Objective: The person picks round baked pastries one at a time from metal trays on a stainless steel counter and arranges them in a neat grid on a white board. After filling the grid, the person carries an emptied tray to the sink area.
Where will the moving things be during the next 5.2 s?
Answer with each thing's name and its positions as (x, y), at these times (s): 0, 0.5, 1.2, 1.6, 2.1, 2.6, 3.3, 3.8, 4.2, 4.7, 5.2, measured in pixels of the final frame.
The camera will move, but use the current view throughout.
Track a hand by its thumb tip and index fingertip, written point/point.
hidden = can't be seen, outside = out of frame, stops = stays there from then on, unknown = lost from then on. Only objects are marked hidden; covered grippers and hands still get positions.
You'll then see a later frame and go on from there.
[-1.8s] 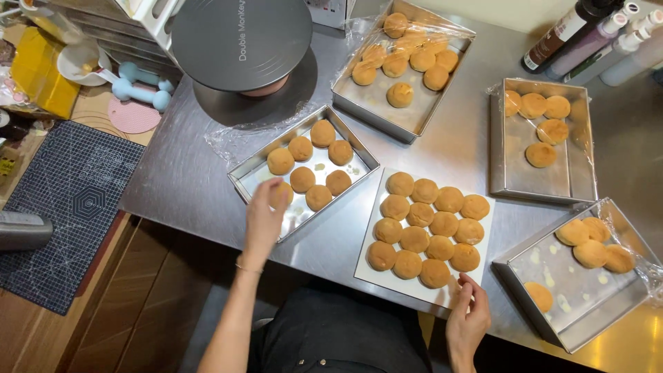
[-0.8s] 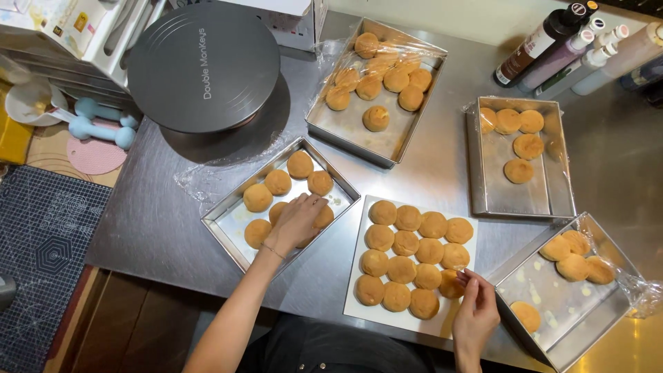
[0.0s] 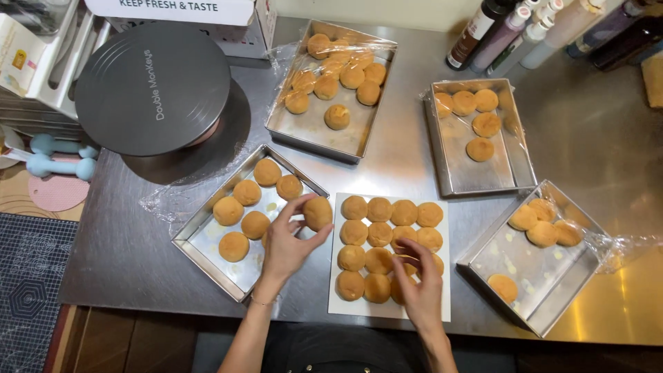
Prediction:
round golden pastry: (318, 212) (410, 288) (454, 309) (352, 280) (339, 142) (350, 143) (342, 146) stops
round golden pastry: (368, 93) (368, 93) (368, 93) (368, 93) (368, 93) (369, 96) (368, 84) (450, 275) (443, 271) (351, 192) (303, 137)
left hand: (329, 228)/(314, 195) (408, 306)/(396, 260) (347, 307)/(343, 285) (369, 299)/(351, 253) (356, 148)/(331, 135) (361, 147)/(329, 123) (289, 207)/(281, 194) (339, 249)/(339, 234) (395, 287)/(393, 262) (365, 200)/(356, 177) (314, 146)/(295, 116)
right hand: (395, 260)/(402, 240) (396, 302)/(420, 269) (439, 324)/(457, 294) (355, 296)/(359, 257) (380, 121)/(387, 101) (360, 103)/(373, 82) (360, 96)/(378, 71) (441, 281)/(453, 260) (425, 281)/(460, 250) (421, 218)/(442, 189) (444, 207)/(439, 207)

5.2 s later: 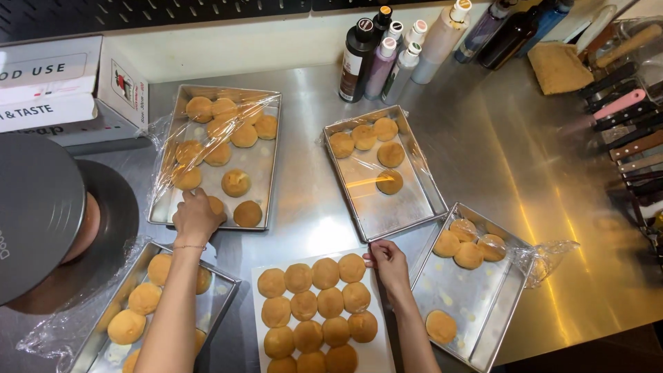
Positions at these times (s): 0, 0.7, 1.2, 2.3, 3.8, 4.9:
rectangular metal baking tray: (468, 288) (455, 277) (489, 286) (482, 279) stops
clear plastic wrap: (530, 257) (530, 257) (550, 230) (536, 221) (530, 225) (530, 225)
round golden pastry: (491, 248) (491, 248) (491, 248) (503, 238) (375, 364) (366, 360)
left hand: (226, 216)/(196, 190) (392, 243)/(386, 222) (459, 310)/(448, 285) (444, 310)/(440, 296) outside outside/(270, 366)
right hand: (376, 244)/(373, 244) (508, 306)/(529, 301) (542, 252)/(557, 224) (514, 243)/(505, 225) outside/(386, 342) outside/(391, 350)

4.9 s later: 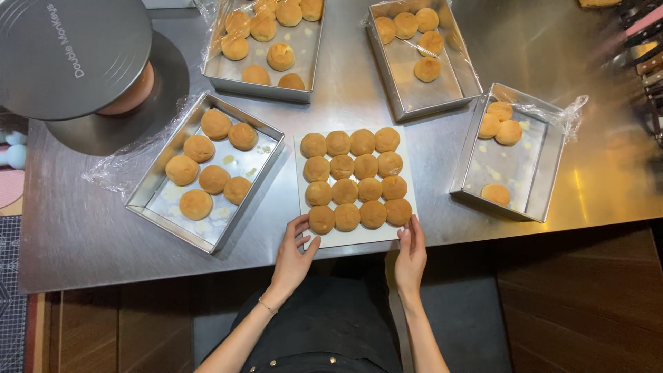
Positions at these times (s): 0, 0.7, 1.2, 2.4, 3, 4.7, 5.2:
round golden pastry: (508, 132) (508, 132) (508, 132) (503, 145) (261, 159) (271, 158) (271, 158)
round golden pastry: (495, 195) (495, 195) (495, 195) (495, 195) (495, 195) (557, 205) (517, 179)
round golden pastry: (488, 125) (488, 125) (488, 125) (488, 125) (488, 125) (501, 133) (432, 143)
square white board: (356, 186) (350, 186) (353, 186) (370, 180) stops
left hand: (320, 240)/(306, 216) (325, 227)/(297, 206) (309, 199)/(295, 184) (247, 186)/(230, 176) (147, 205)/(136, 198) (496, 144)/(506, 120) (512, 153)/(509, 139)
right hand: (405, 231)/(412, 217) (408, 237)/(398, 229) (413, 190)/(407, 181) (488, 154)/(519, 136) (254, 174)/(263, 145) (537, 203)/(568, 196) unknown

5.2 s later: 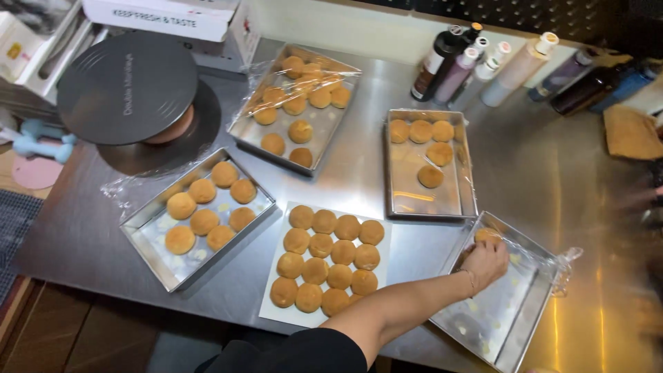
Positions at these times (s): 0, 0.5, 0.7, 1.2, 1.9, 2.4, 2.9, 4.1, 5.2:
rectangular metal baking tray: (495, 292) (495, 292) (495, 292) (495, 292) (495, 292) (495, 292) (495, 292) (495, 292) (493, 314)
clear plastic wrap: (557, 266) (557, 266) (557, 266) (557, 266) (557, 266) (557, 266) (557, 266) (557, 266) (517, 250)
round golden pastry: (478, 302) (451, 265) (344, 219) (206, 228) (201, 251) stops
round golden pastry: (389, 240) (273, 234) (166, 202) (167, 204) (169, 206) (168, 213) stops
round golden pastry: (486, 237) (486, 237) (486, 237) (486, 237) (486, 237) (498, 225) (498, 233) (348, 113) (338, 110)
left hand: (495, 268)/(495, 252) (273, 228)/(287, 224) (175, 223)/(176, 198) (175, 214)/(180, 205) (174, 219)/(176, 196) (271, 213)/(257, 178) (220, 218)/(190, 195) (254, 254)/(255, 239) (472, 273)/(485, 252)

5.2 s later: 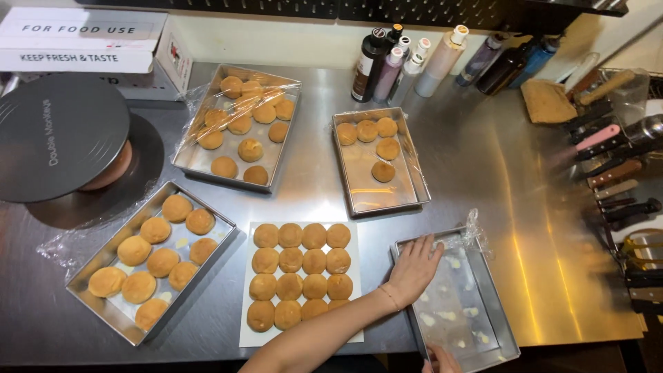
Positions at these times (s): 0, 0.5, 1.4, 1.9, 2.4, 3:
rectangular metal baking tray: (455, 300) (465, 296) (481, 287) (468, 301) outside outside
clear plastic wrap: (468, 232) (435, 206) (502, 350) outside hidden hidden
left hand: (429, 266)/(437, 244) (405, 220)/(404, 217) (445, 310)/(442, 293) (417, 260)/(412, 260) (605, 301)/(613, 310) (439, 262)/(441, 262)

